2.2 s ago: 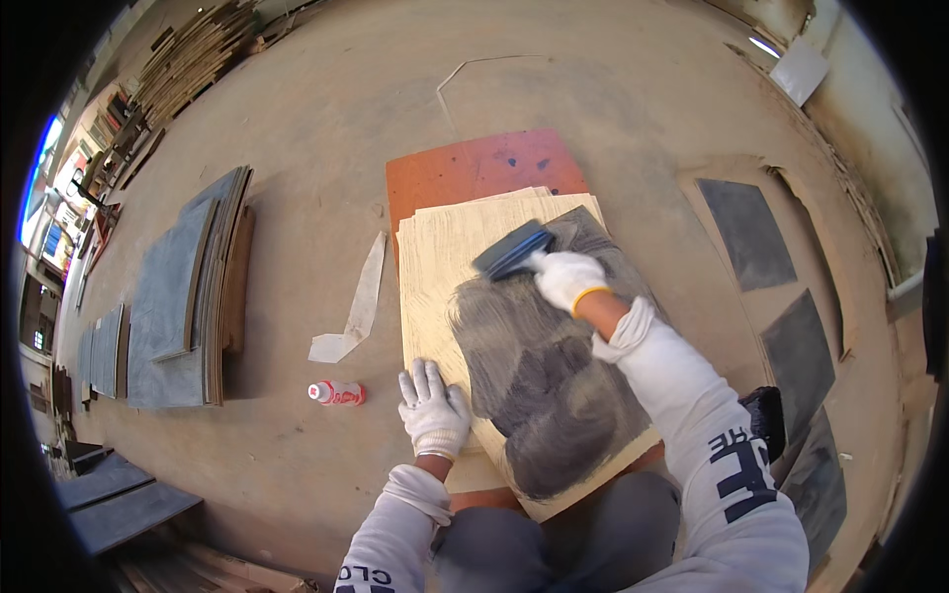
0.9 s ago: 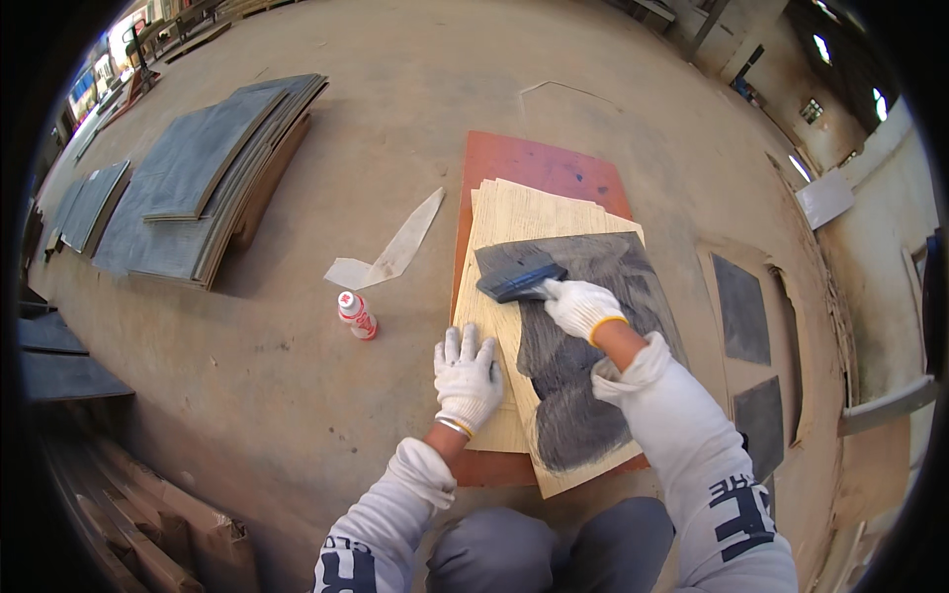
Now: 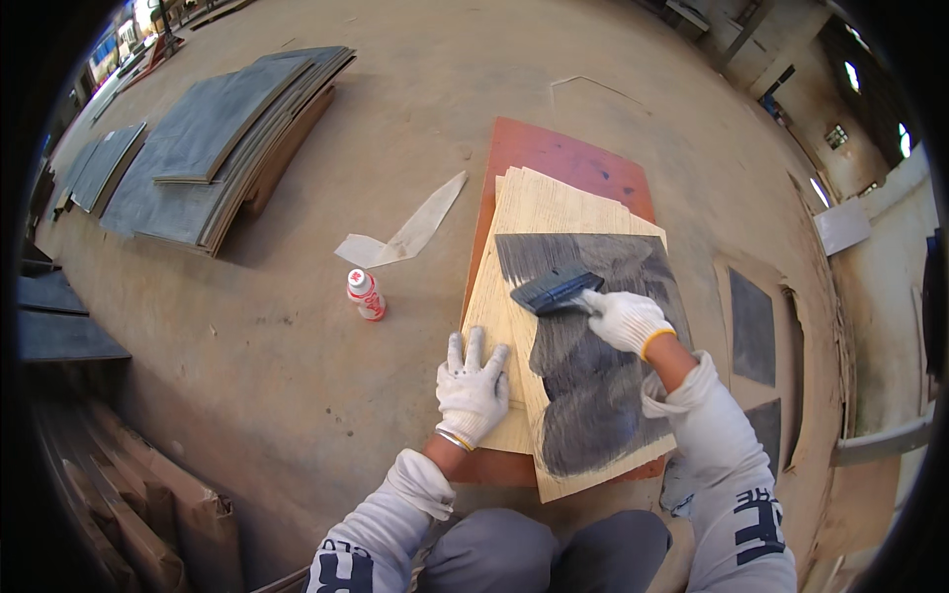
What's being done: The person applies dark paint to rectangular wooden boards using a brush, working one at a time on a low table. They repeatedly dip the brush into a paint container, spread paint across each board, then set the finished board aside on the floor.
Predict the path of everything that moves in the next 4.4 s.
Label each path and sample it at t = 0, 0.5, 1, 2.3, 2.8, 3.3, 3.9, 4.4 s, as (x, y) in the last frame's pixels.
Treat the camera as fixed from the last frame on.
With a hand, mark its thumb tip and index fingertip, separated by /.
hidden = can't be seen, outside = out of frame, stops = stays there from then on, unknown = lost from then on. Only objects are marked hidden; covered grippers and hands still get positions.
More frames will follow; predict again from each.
wide paint brush: (564, 295) (573, 348) (540, 326) (582, 420) (565, 449) (578, 453) (578, 448) (658, 427)
left hand: (497, 379)/(500, 348) (464, 351)/(455, 351) (453, 350)/(444, 357) (450, 329)/(437, 340) (442, 329)/(430, 339) (449, 328)/(437, 338) (451, 328)/(438, 338) (514, 381)/(502, 353)
right hand: (599, 315)/(590, 297) (625, 337)/(598, 342) (593, 312)/(561, 318) (634, 424)/(604, 414) (624, 445)/(591, 438) (617, 490)/(600, 463) (618, 483)/(603, 455) (656, 472)/(670, 441)

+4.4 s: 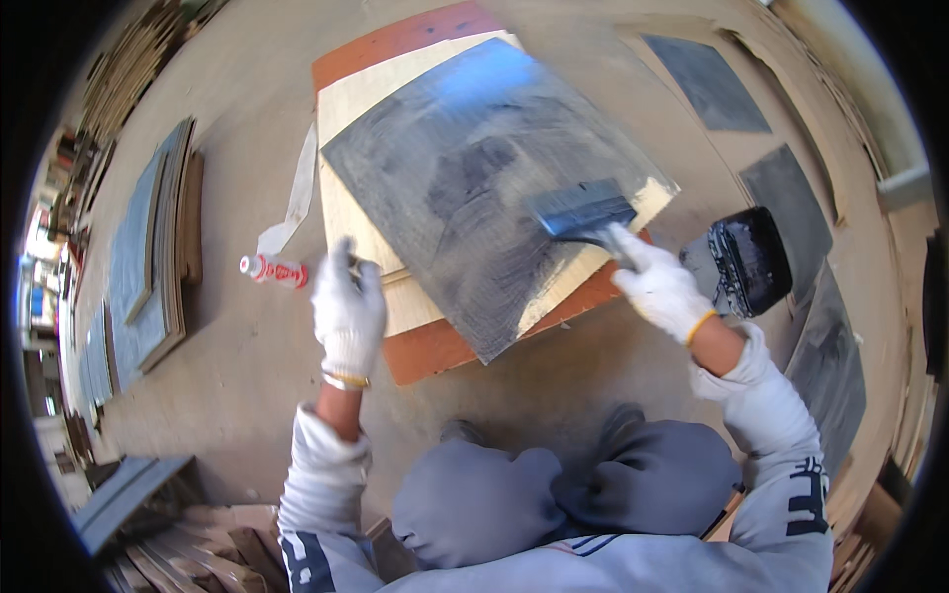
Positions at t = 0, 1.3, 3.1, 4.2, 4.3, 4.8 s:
wide paint brush: (587, 216) (590, 190) (562, 185) (472, 234) (494, 269) (487, 290)
left hand: (367, 262)/(348, 245) (567, 151)/(571, 140) (538, 146)/(542, 136) (429, 223)/(437, 204) (442, 252)/(453, 233) (439, 266)/(448, 246)
right hand: (621, 272)/(617, 226) (677, 361)/(653, 346) (628, 370)/(605, 354) (615, 372)/(591, 358) stops

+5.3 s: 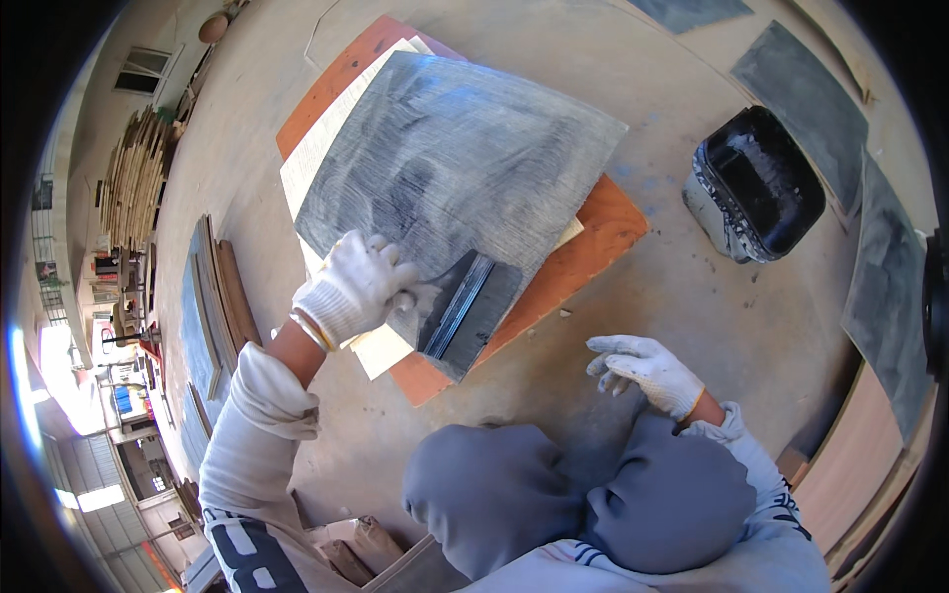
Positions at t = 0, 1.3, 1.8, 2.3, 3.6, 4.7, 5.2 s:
wide paint brush: (460, 305) (482, 196) (520, 222) (404, 231) (632, 40) (884, 368) outside
thin rectangular wooden board: (452, 193) (452, 193) (452, 193) (439, 199) (442, 199) (741, 153) (804, 486)
left hand: (408, 299)/(404, 276) (498, 267)/(494, 251) (386, 364)/(401, 355) (409, 350)/(440, 332) (393, 350)/(430, 327) (470, 168)/(549, 190) (739, 400)/(737, 408)
right hand: (613, 360)/(594, 347) (596, 331)/(577, 297) (579, 278)/(554, 230) (458, 234)/(430, 216) (631, 107)/(640, 109) (827, 393)/(822, 378) (723, 579)/(726, 572)

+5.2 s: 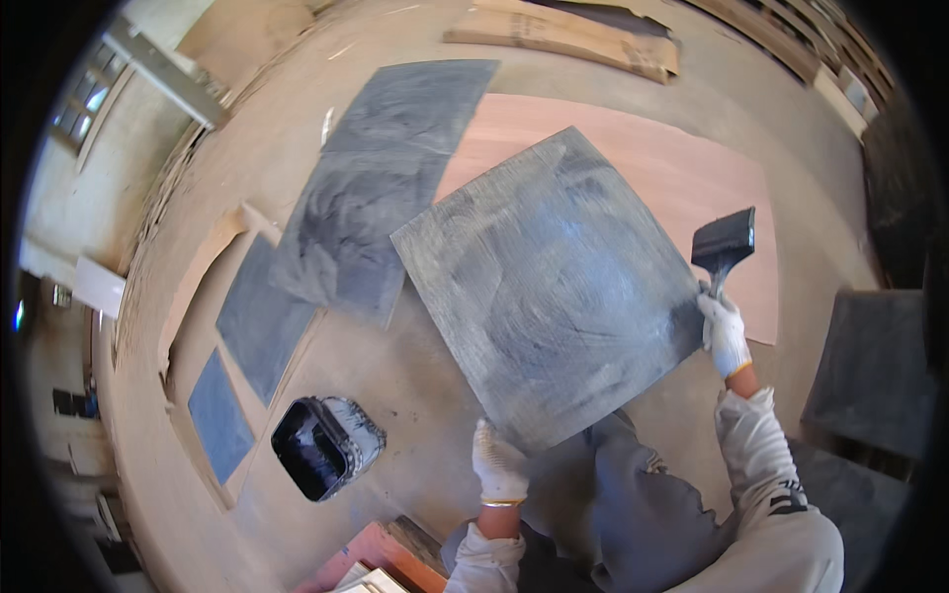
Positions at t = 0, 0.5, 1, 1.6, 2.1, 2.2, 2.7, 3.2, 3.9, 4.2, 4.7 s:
wide paint brush: (722, 248) (752, 213) (709, 274) (638, 224) (629, 181) (634, 175) (652, 192) (427, 386) (311, 440) (327, 416) (331, 421)
thin rectangular wooden board: (552, 289) (579, 238) (593, 189) (586, 158) (576, 133) (576, 131) (555, 138) (555, 138) (555, 138) (555, 138) hidden
left hand: (482, 425)/(493, 419) (577, 355)/(585, 343) (563, 276)/(533, 245) (564, 237)/(516, 211) (554, 214)/(515, 182) (555, 213)/(518, 179) (570, 322)/(546, 286) outside outside stops
right hand: (702, 295)/(697, 287) (718, 257)/(717, 244) (679, 313)/(699, 293) (648, 263)/(671, 238) (644, 221)/(664, 197) (646, 216)/(665, 193) (653, 233)/(670, 206) (473, 416)/(475, 399) (327, 426)/(320, 415) (338, 412)/(339, 403) (341, 407)/(340, 401)

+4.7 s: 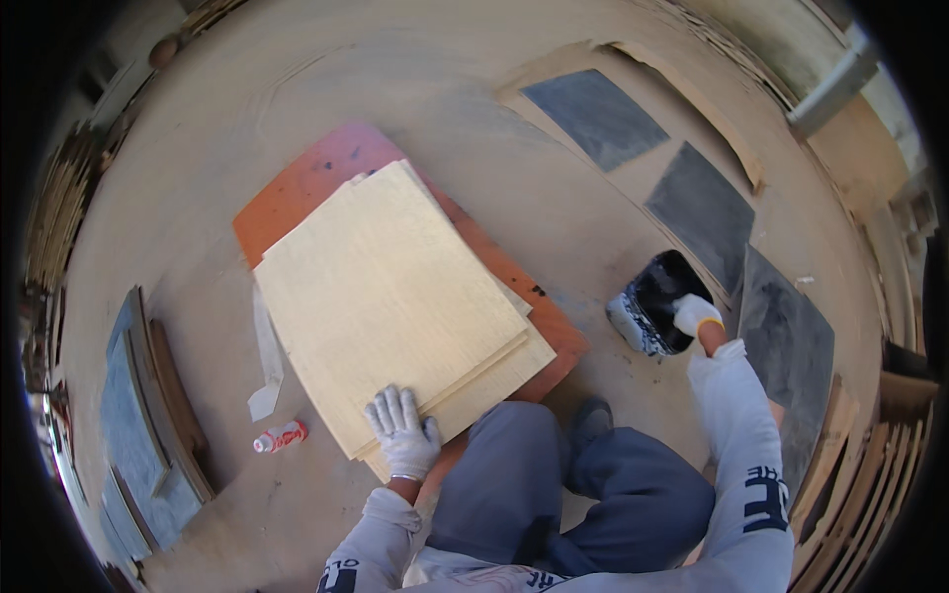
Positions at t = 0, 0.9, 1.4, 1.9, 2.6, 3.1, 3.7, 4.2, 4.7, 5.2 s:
wide paint brush: (661, 295) (691, 304) (658, 204) (426, 312) (394, 207) (315, 238) (319, 252) (395, 180) (407, 189) (446, 275)
thin rectangular wooden board: (389, 299) (388, 299) (384, 299) (379, 304) (380, 295) (375, 300) stops
left hand: (432, 421)/(408, 390) (349, 380)/(318, 387) (363, 389)/(327, 389) (364, 392)/(326, 390) (374, 391)/(332, 386) (372, 394)/(331, 390) stops
right hand: (683, 318)/(679, 311) (707, 314)/(702, 318) (680, 238)/(665, 236) (460, 349)/(448, 316) (409, 232)/(407, 219) (330, 255)/(337, 242) (332, 269)/(345, 248) (402, 204)/(408, 192) (422, 205)/(426, 193) (466, 313)/(468, 284)

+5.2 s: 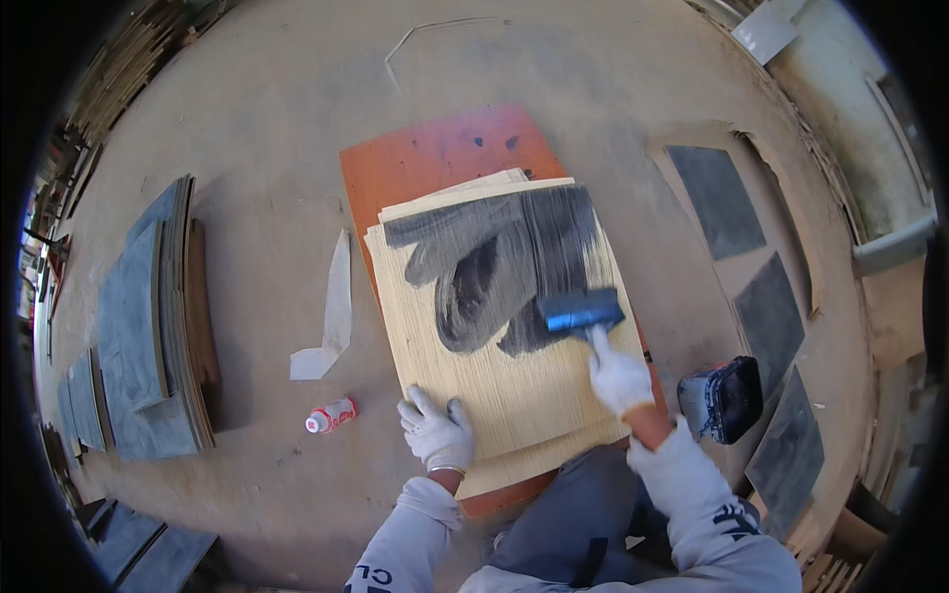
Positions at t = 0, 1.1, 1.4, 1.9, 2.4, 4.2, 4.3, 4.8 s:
wide paint brush: (583, 314) (579, 272) (490, 376) (452, 369) (441, 344) (453, 364) (455, 413) (536, 380)
thin rectangular wooden board: (504, 314) (519, 328) (512, 342) (504, 354) (477, 359) (495, 365) stops
left hand: (455, 405)/(409, 389) (450, 392)/(405, 378) (423, 407)/(401, 390) (421, 423)/(410, 403) (465, 454)/(423, 440) (470, 464)/(431, 452) (467, 478)/(432, 466) (447, 498)/(422, 484)
right hand: (593, 359)/(599, 331) (603, 298)/(596, 278) (547, 374)/(525, 367) (511, 357)/(478, 362) (491, 314)/(466, 318) (504, 365)/(473, 360) (507, 403)/(477, 398) (601, 378)/(572, 358)

